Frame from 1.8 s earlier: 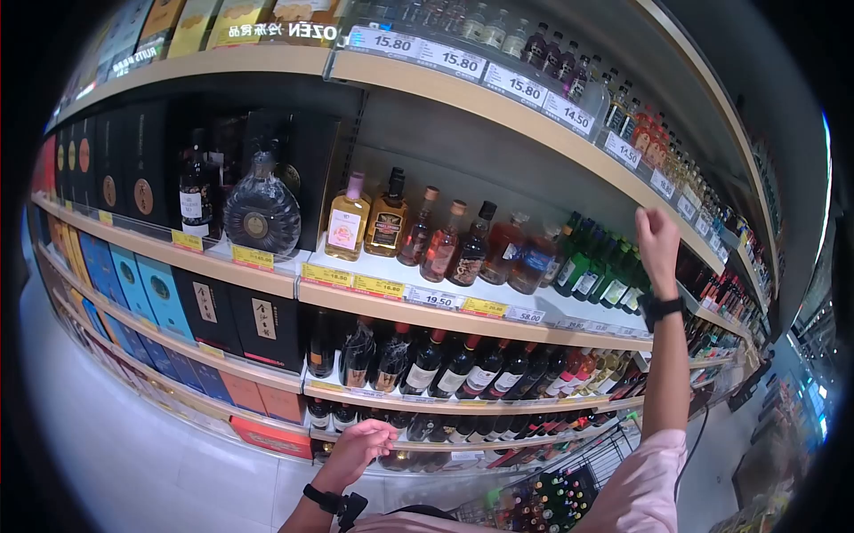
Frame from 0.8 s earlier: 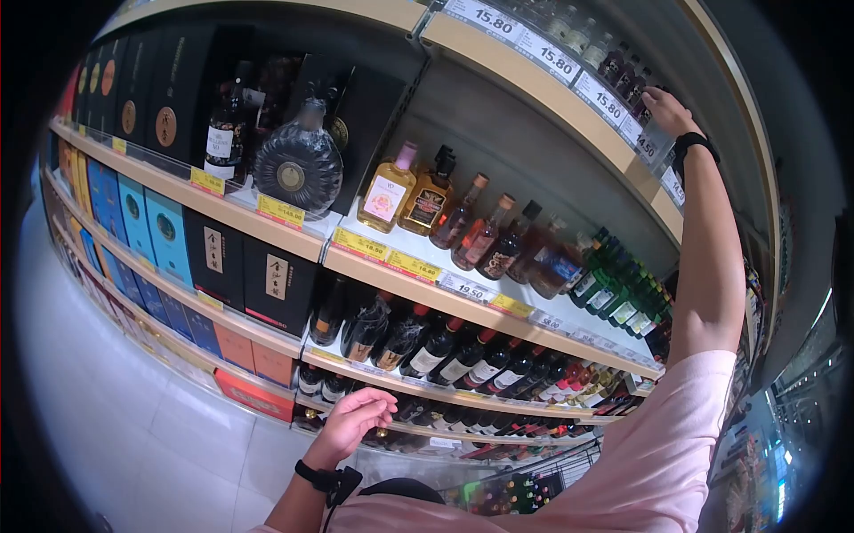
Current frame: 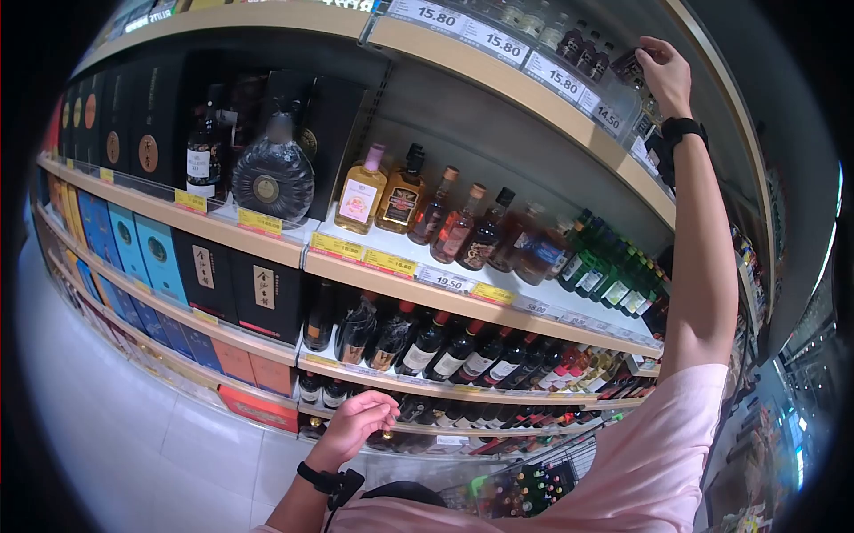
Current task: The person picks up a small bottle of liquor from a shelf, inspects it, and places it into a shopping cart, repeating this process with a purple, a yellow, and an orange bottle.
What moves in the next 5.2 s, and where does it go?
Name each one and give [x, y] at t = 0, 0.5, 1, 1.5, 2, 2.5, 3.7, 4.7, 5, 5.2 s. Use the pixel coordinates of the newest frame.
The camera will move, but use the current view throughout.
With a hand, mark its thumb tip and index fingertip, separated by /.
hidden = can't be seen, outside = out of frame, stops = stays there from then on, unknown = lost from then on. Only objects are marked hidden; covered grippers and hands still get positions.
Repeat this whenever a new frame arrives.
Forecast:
small purple liquor bottle: [628, 65] [575, 198] [452, 333] [437, 349] [439, 356] [432, 360] [538, 433] [534, 518] [514, 524] [513, 522]
left hand: [384, 409]/[392, 405] [411, 368]/[416, 354] [441, 366]/[428, 341] [438, 380]/[412, 361] [438, 391]/[413, 368] [410, 380]/[426, 369] [531, 448]/[528, 437] [513, 468]/[513, 465] [511, 470]/[511, 470] [512, 476]/[510, 473]
right hand: [638, 50]/[641, 40] [596, 170]/[596, 148] [476, 316]/[481, 299] [456, 312]/[447, 295] [459, 318]/[446, 302] [448, 326]/[435, 315] [564, 418]/[556, 412] [546, 521]/[547, 521] [524, 526]/[527, 526] [522, 523]/[525, 522]

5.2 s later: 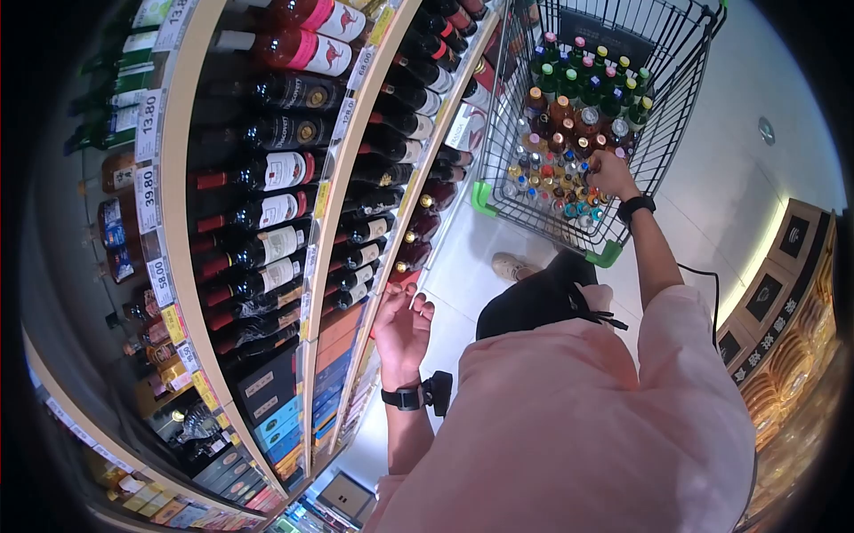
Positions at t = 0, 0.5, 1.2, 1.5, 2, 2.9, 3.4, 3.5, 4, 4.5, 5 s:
small purple liquor bottle: [583, 177] [557, 195] hidden hidden hidden hidden hidden hidden hidden hidden hidden
wire shopping cart with green corners: [594, 117] [594, 117] [594, 117] [594, 117] [594, 117] [596, 90] [597, 77] [599, 77] [605, 66] [608, 52] [617, 50]
left hand: [402, 294]/[398, 289] [399, 302]/[393, 297] [391, 321]/[386, 319] [389, 324]/[385, 322] [388, 322]/[384, 320] [373, 303]/[375, 294] [364, 304]/[366, 297] [360, 307]/[363, 301] [367, 317]/[368, 313] [375, 322]/[376, 314] [382, 306]/[385, 298]
right hand: [589, 179]/[594, 170] [562, 189]/[570, 182] [518, 192]/[523, 188] [520, 196]/[516, 195] [523, 199]/[517, 195] [529, 241]/[538, 227] [526, 227]/[534, 215] [527, 223]/[532, 214] [543, 188]/[545, 186] [566, 157]/[567, 154] [578, 160]/[580, 161]

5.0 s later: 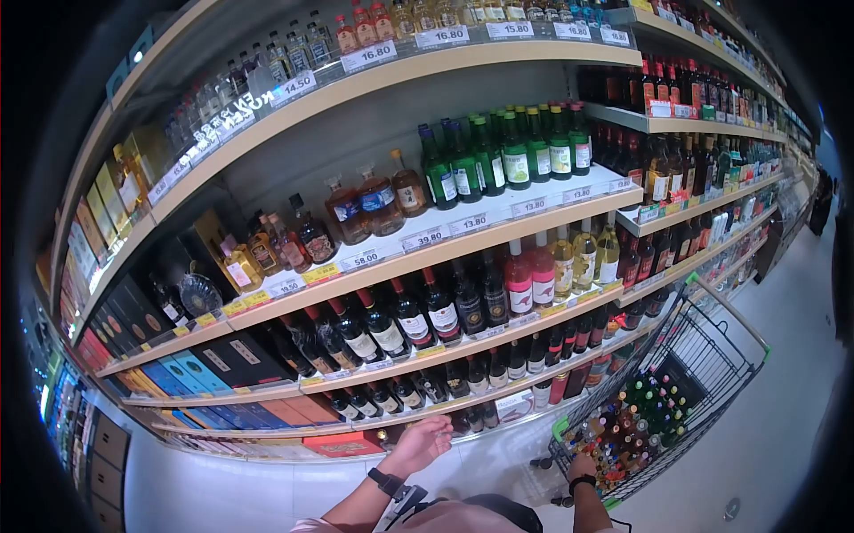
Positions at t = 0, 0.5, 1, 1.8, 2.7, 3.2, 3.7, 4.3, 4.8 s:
small yellow liquor bottle: [278, 61] [278, 61] [278, 61] [278, 61] [272, 55] [296, 121] [409, 316] [450, 364] [439, 359]
left hand: [441, 423]/[447, 421] [431, 417]/[436, 415] [372, 386]/[376, 390] [327, 352]/[336, 357] [323, 350]/[329, 351] [351, 341]/[351, 339] [381, 328]/[396, 316] [418, 366]/[432, 360] [409, 368]/[418, 357]
right hand: [578, 460]/[578, 463] [574, 445]/[576, 445] [526, 221]/[533, 223] [271, 58]/[262, 41] [254, 42]/[257, 30] [282, 87]/[284, 76] [406, 287]/[403, 270] [460, 339]/[458, 331] [443, 328]/[443, 321]

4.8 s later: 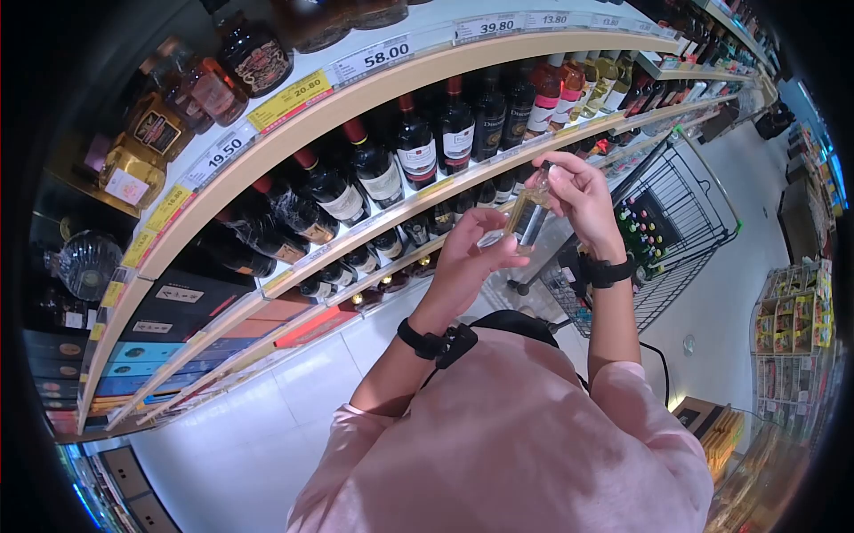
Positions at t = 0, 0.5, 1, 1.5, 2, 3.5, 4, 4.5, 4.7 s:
small yellow liquor bottle: [528, 213] [517, 220] [566, 227] [601, 231] [639, 263] [613, 242] [595, 242] hidden hidden
left hand: [512, 239]/[508, 217] [491, 217]/[528, 224] [564, 230]/[566, 218] [609, 241]/[606, 230] [620, 235]/[616, 230] [604, 254]/[604, 254] [598, 250]/[596, 251] stops
right hand: [550, 169]/[536, 157] [540, 178]/[532, 167] [598, 188]/[588, 184] [633, 207]/[624, 210] [664, 256]/[662, 264] [628, 242]/[631, 245] [605, 233]/[609, 233] [594, 234]/[595, 232] [592, 234]/[593, 233]

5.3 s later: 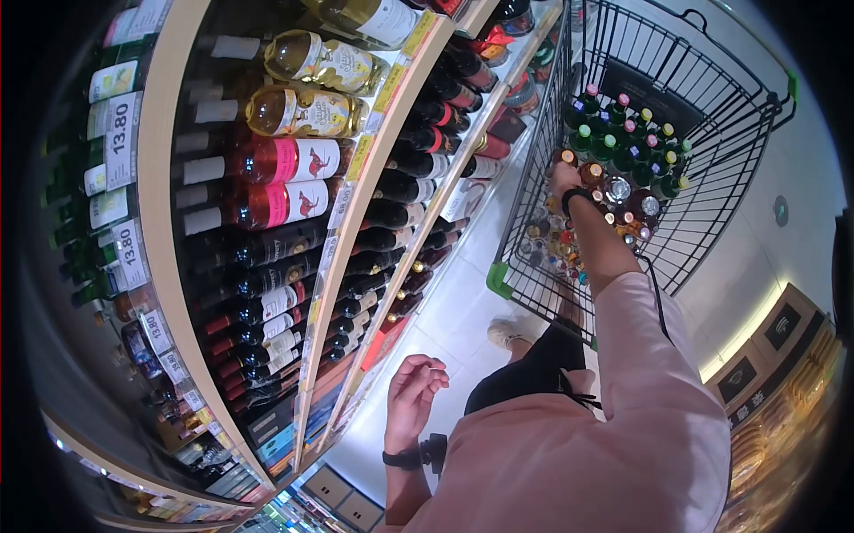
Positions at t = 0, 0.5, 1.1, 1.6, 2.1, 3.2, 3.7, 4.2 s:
left hand: [424, 369]/[429, 361] [399, 372]/[410, 377] [336, 395]/[336, 392] [292, 417]/[290, 416] [292, 427]/[288, 426] [287, 445]/[286, 442] [288, 452]/[287, 449] [290, 457]/[289, 455]
right hand: [557, 177]/[555, 173] [591, 218]/[590, 220] [589, 253]/[590, 246] [510, 219]/[513, 230] [93, 374]/[105, 355] unknown

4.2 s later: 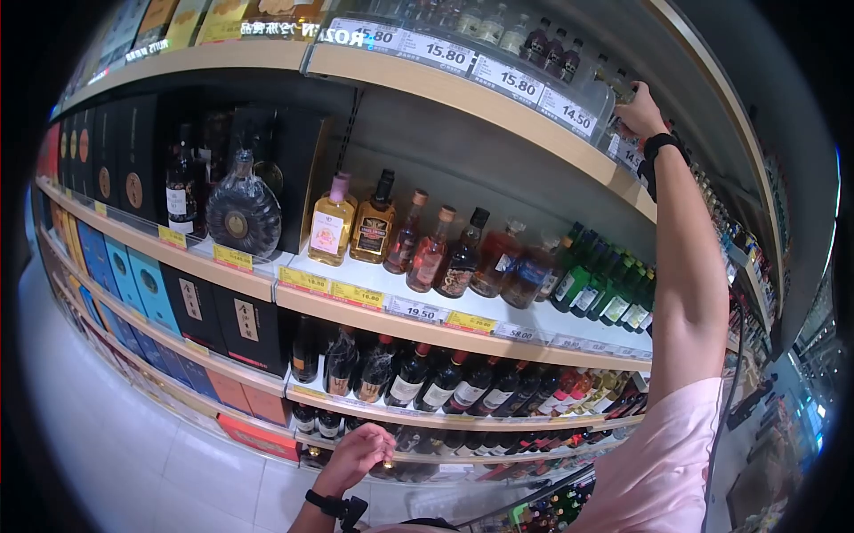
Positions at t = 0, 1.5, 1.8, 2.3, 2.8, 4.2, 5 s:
small orange liquor bottle: [624, 101] [503, 421] [509, 432] [513, 439] [541, 456] [540, 530] hidden
left hand: [378, 439]/[385, 438] [502, 446]/[491, 425] [502, 453]/[499, 442] [497, 446]/[518, 450] [541, 475]/[535, 460] [566, 504]/[564, 502] [558, 503]/[555, 501]
right hand: [617, 107]/[631, 86] [523, 409]/[529, 386] [531, 406]/[523, 396] [538, 410]/[533, 400] [565, 438]/[556, 434] [555, 529]/outside [536, 504]/[537, 502]

